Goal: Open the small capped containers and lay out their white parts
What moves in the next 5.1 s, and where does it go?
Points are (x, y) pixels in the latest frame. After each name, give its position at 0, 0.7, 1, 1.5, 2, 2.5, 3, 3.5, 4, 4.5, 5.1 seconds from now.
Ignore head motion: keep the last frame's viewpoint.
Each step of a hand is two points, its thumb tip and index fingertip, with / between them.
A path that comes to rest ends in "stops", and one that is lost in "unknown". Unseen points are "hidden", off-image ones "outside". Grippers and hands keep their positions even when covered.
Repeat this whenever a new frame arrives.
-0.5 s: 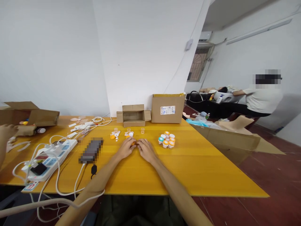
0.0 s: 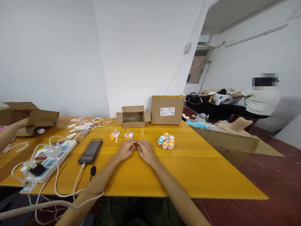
left hand: (134, 147)/(137, 147) (135, 147)/(138, 145) (133, 147)/(138, 144) stops
right hand: (139, 147)/(135, 147) (139, 147)/(136, 146) (140, 146)/(137, 146) (142, 142)/(139, 142) (142, 139)/(140, 139) (144, 138)/(140, 139) (142, 141)/(140, 140) (139, 142)/(138, 139) (135, 147)/(132, 148) (134, 147)/(135, 149) (136, 144)/(135, 146)

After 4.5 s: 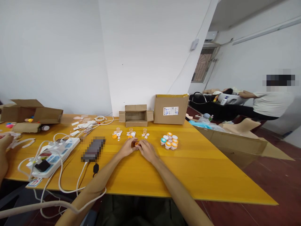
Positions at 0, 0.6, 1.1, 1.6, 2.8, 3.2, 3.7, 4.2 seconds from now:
orange container cap: (136, 144) (138, 143) (142, 143) hidden hidden hidden hidden hidden
right hand: (137, 146)/(137, 148) (138, 143)/(137, 145) (143, 144)/(140, 144) (139, 146)/(134, 144) stops

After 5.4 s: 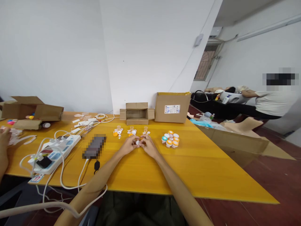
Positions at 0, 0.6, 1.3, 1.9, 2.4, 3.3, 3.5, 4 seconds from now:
right hand: (139, 144)/(139, 145) (141, 142)/(140, 144) (146, 142)/(142, 139) (142, 143)/(138, 143) (142, 144)/(136, 144) (139, 145)/(135, 144) (140, 144)/(137, 146) (148, 138)/(145, 138)

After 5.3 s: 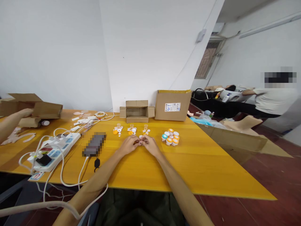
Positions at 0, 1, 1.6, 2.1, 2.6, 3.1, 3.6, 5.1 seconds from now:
right hand: (139, 142)/(140, 141) (139, 143)/(139, 144) (140, 143)/(139, 144) (140, 142)/(139, 144) (141, 142)/(140, 143) (140, 141)/(140, 143) (145, 139)/(143, 141) (141, 143)/(138, 143)

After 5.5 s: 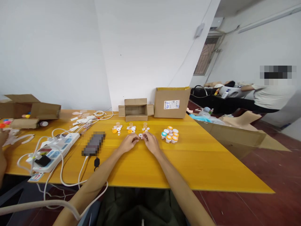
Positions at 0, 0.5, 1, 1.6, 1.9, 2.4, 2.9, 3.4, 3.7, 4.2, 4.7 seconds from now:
left hand: (137, 141)/(140, 141) (141, 144)/(144, 141) (138, 137)/(139, 140) (136, 135)/(137, 138) (136, 136)/(137, 139) (134, 138)/(136, 137) (135, 138)/(135, 131) (135, 134)/(136, 128) (135, 132)/(136, 127) (133, 129)/(135, 126) (133, 129)/(134, 124)
right hand: (143, 138)/(140, 137) (147, 137)/(145, 136) (140, 137)/(140, 131) (138, 130)/(140, 125) (139, 129)/(140, 126) (139, 129)/(140, 128) (138, 130)/(138, 130) (137, 131)/(137, 130) (138, 130)/(137, 129) (137, 129)/(137, 128) (137, 127)/(136, 125)

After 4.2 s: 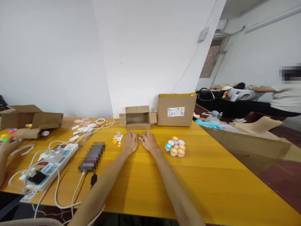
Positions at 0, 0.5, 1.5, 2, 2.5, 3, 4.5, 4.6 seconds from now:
bunch of small capped containers: (175, 147) (175, 147) (175, 147) (176, 148) (180, 153) (183, 156) stops
left hand: (135, 138)/(137, 135) (135, 138)/(136, 133) (136, 141)/(135, 135) (134, 143)/(130, 136) (133, 144)/(131, 137) (133, 144)/(131, 138) (142, 154)/(143, 150) (143, 155)/(143, 149)
right hand: (139, 138)/(139, 136) (139, 136)/(139, 133) (163, 136)/(166, 137) (165, 139)/(164, 141) (169, 145)/(167, 147) (168, 149)/(167, 145) (139, 158)/(137, 152) (139, 158)/(137, 152)

